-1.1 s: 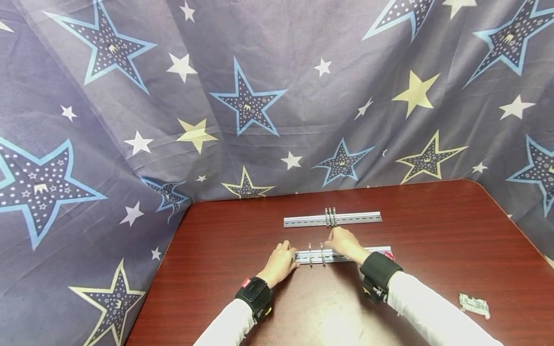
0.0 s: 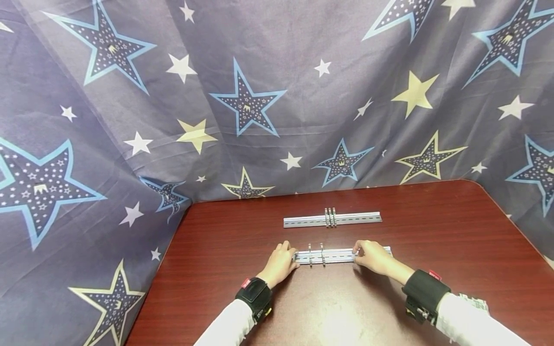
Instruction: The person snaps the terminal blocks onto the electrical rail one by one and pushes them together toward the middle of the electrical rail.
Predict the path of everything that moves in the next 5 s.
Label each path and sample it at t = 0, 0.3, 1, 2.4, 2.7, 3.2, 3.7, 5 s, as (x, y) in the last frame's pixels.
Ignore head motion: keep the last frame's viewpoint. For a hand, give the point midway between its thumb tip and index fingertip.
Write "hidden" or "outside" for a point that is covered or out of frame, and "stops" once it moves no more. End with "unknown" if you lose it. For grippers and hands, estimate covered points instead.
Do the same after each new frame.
right hand: (344, 255) (354, 258) (384, 260) (436, 283) (442, 289) (444, 295) (445, 296) unknown

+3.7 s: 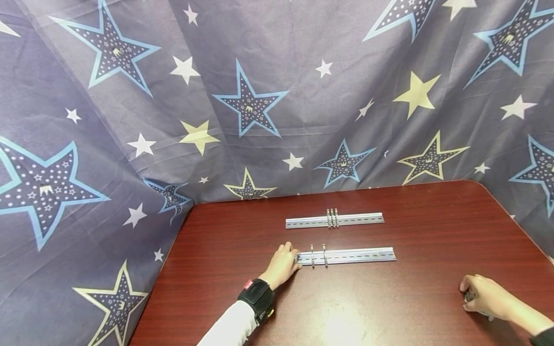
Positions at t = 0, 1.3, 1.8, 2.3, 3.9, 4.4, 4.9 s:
gray terminal block: (471, 300) hidden hidden (445, 285) (372, 255) (359, 255) (351, 255)

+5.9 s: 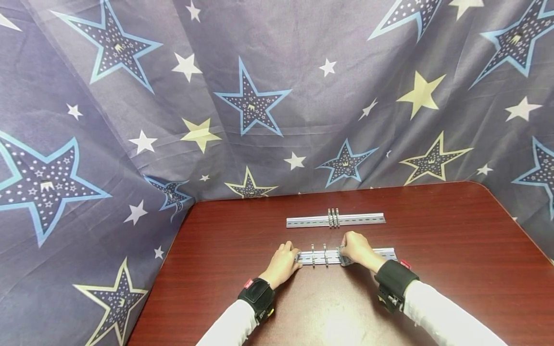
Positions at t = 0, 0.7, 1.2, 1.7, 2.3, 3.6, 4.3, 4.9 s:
right hand: (333, 249) (332, 247) (333, 242) (329, 241) (331, 245) (339, 241) (357, 247) (365, 254)

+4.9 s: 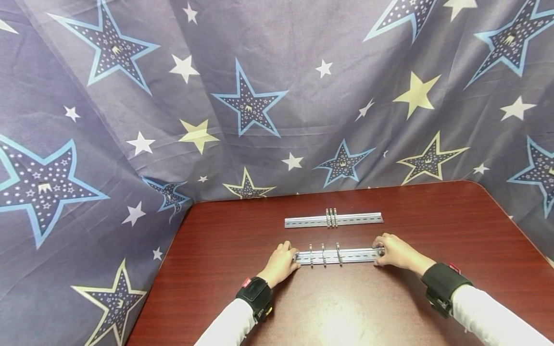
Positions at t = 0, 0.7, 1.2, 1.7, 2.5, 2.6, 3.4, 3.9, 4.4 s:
left hand: (289, 258) (289, 256) (298, 241) (318, 241) (330, 247) (330, 248) (332, 249) (333, 249) (328, 246)

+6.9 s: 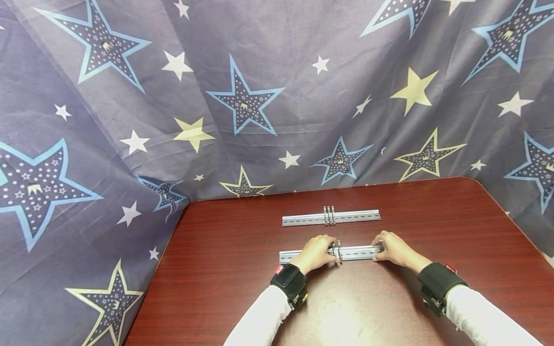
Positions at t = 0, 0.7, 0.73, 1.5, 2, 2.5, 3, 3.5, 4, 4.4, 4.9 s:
gray terminal block: hidden hidden hidden (310, 254) (309, 254) (309, 254) (310, 254) (319, 253) (328, 254) stops
left hand: (327, 249) (322, 242) (321, 242) (304, 245) (300, 248) (300, 251) (301, 251) (310, 250) (319, 249) stops

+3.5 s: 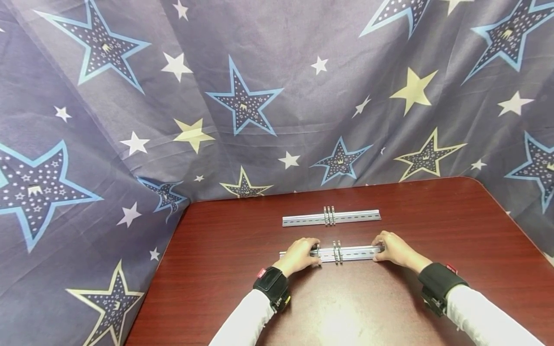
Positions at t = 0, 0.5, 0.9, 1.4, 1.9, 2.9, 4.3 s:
silver metal rail: (337, 254) (337, 254) (337, 254) (337, 254) (336, 254) (335, 248) (333, 235)
gray terminal block: (319, 254) (328, 254) (332, 253) (332, 253) (332, 253) (331, 247) (329, 234)
gray terminal block: (335, 253) (335, 253) (335, 253) (335, 253) (335, 253) (335, 247) (332, 234)
gray terminal block: (339, 252) (339, 252) (339, 252) (339, 252) (339, 252) (338, 246) (337, 234)
left hand: (310, 251) (319, 249) (323, 249) (321, 248) (301, 255) (291, 251) (291, 239)
right hand: (361, 252) (362, 251) (362, 252) (361, 252) (361, 253) (359, 247) (356, 234)

